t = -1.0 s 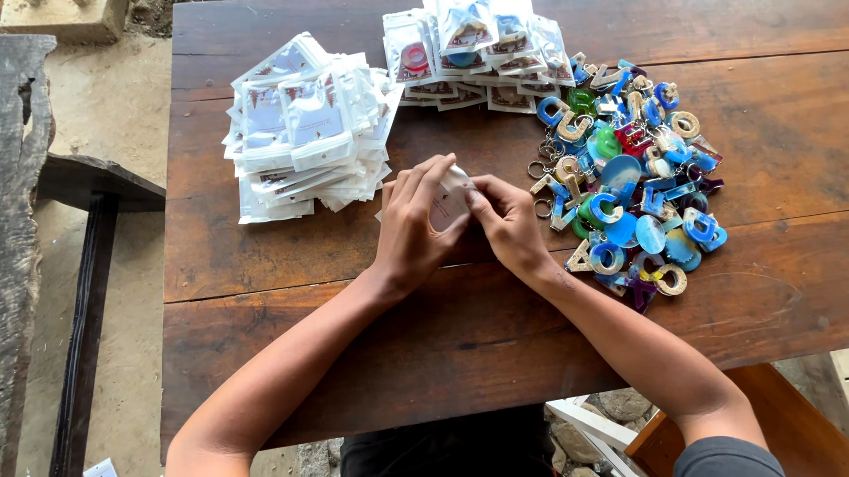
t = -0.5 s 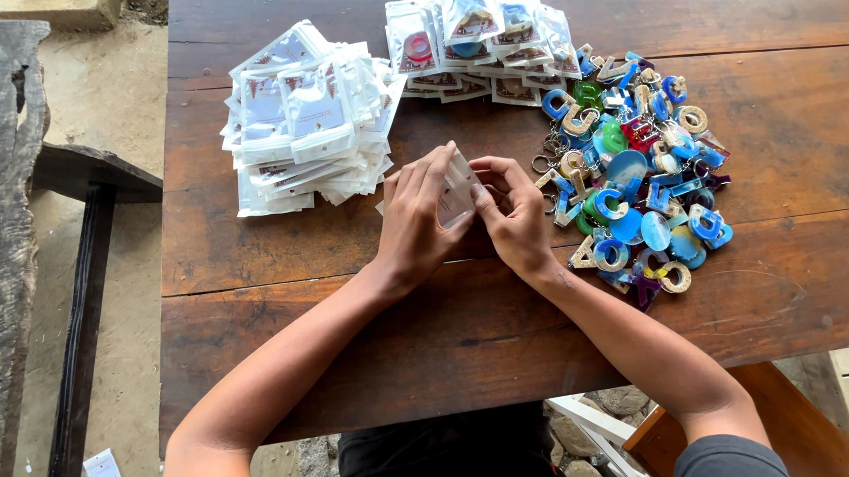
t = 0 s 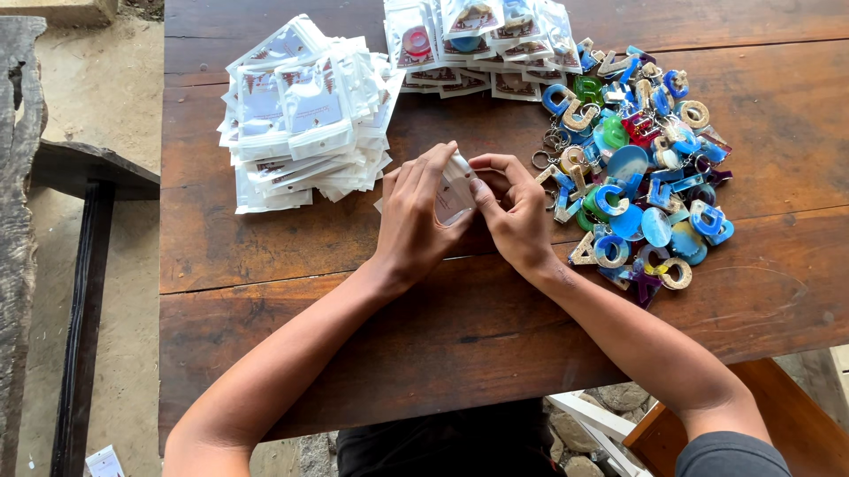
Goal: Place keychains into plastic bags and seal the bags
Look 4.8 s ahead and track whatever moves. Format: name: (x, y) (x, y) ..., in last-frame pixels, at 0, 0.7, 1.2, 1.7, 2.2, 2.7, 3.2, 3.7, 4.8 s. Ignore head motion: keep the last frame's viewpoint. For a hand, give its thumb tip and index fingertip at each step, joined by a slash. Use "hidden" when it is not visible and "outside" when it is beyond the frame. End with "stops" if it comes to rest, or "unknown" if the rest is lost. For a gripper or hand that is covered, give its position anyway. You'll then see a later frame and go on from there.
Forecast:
right hand: (477, 179)/(476, 161) (473, 178)/(471, 165) (471, 182)/(471, 175) (473, 182)/(469, 187) (467, 187)/(455, 199) (471, 179)/(454, 185) (483, 174)/(453, 181) (541, 152)/(543, 151) (540, 169)/(536, 163)

